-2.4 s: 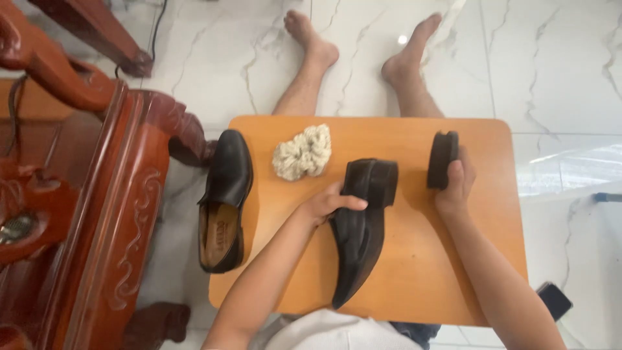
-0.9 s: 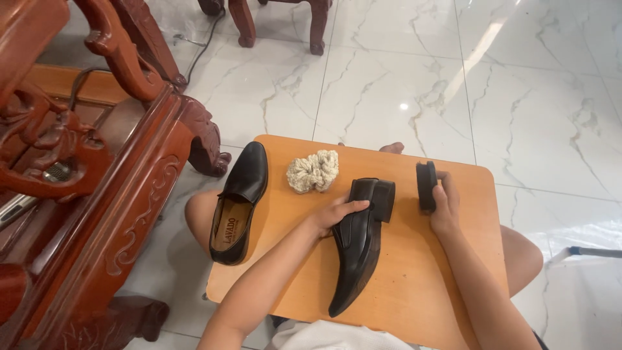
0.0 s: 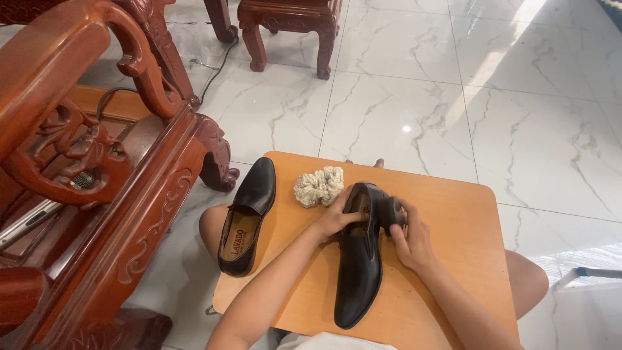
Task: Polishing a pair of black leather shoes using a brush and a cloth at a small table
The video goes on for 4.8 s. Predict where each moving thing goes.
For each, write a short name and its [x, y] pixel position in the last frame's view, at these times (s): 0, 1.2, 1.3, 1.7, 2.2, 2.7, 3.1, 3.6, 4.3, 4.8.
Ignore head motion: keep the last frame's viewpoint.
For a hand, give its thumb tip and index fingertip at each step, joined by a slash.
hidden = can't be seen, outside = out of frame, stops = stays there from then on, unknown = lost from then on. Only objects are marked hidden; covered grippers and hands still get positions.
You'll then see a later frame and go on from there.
black leather loafer: [360, 253] [348, 257] [345, 255] [349, 254] [351, 250] [355, 250] [356, 248] [367, 241] [363, 232] [364, 229]
black shoe brush: [393, 213] [403, 203] [389, 234] [394, 215] [382, 231] [386, 236] [386, 245] [397, 215] [393, 222] [388, 232]
left hand: [377, 211]/[376, 175] [364, 215]/[381, 195] [364, 213]/[379, 195] [364, 206]/[375, 190] [375, 194]/[371, 182] [361, 192]/[370, 182] [361, 189]/[375, 182] [375, 182]/[386, 171] [377, 180]/[373, 167] [370, 179]/[383, 175]
right hand: [394, 228]/[396, 201] [398, 215]/[410, 191] [381, 252]/[389, 214] [387, 231]/[399, 201] [373, 249]/[381, 211] [379, 255]/[386, 214] [380, 264]/[384, 219] [396, 229]/[403, 201] [387, 237]/[400, 201] [378, 249]/[392, 207]

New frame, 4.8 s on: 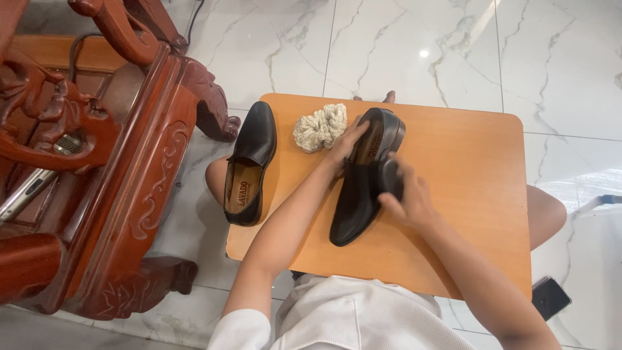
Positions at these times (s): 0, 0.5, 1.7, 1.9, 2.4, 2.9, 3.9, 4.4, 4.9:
black leather loafer: [364, 177] [365, 179] [366, 176] [366, 176] [364, 175] [366, 176] [367, 170] [379, 174] [359, 174]
black shoe brush: [389, 177] [395, 166] [395, 160] [394, 163] [388, 175] [402, 156] [403, 152] [416, 157] [386, 174]
left hand: [365, 124]/[380, 118] [366, 124]/[381, 119] [371, 124]/[381, 115] [367, 124]/[379, 117] [367, 125]/[381, 121] [370, 127]/[382, 121] [372, 122]/[382, 114] [387, 124]/[398, 117] [376, 123]/[381, 123]
right hand: [379, 195]/[391, 151] [393, 180]/[399, 148] [395, 174]/[397, 147] [393, 174]/[397, 148] [383, 193]/[387, 151] [397, 170]/[406, 141] [402, 160]/[410, 138] [417, 167]/[423, 145] [379, 195]/[389, 150]

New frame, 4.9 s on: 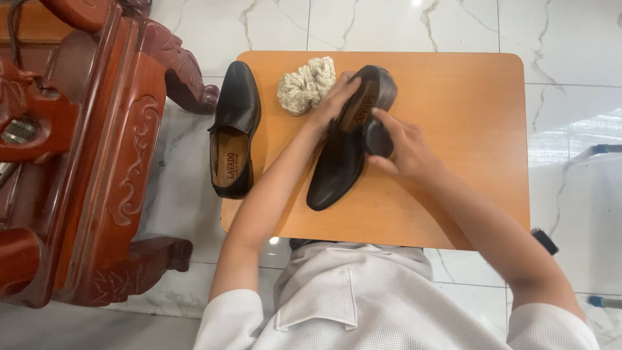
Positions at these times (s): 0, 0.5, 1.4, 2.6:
black leather loafer: [348, 139] [345, 140] [350, 143] [355, 120]
black shoe brush: [377, 138] [376, 126] [395, 103] [388, 130]
left hand: [363, 79]/[370, 79] [349, 81]/[360, 78] [357, 86]/[362, 86] [356, 101]/[343, 114]
right hand: [370, 162]/[379, 111] [370, 148]/[380, 99] [384, 122]/[396, 85] [370, 153]/[388, 103]

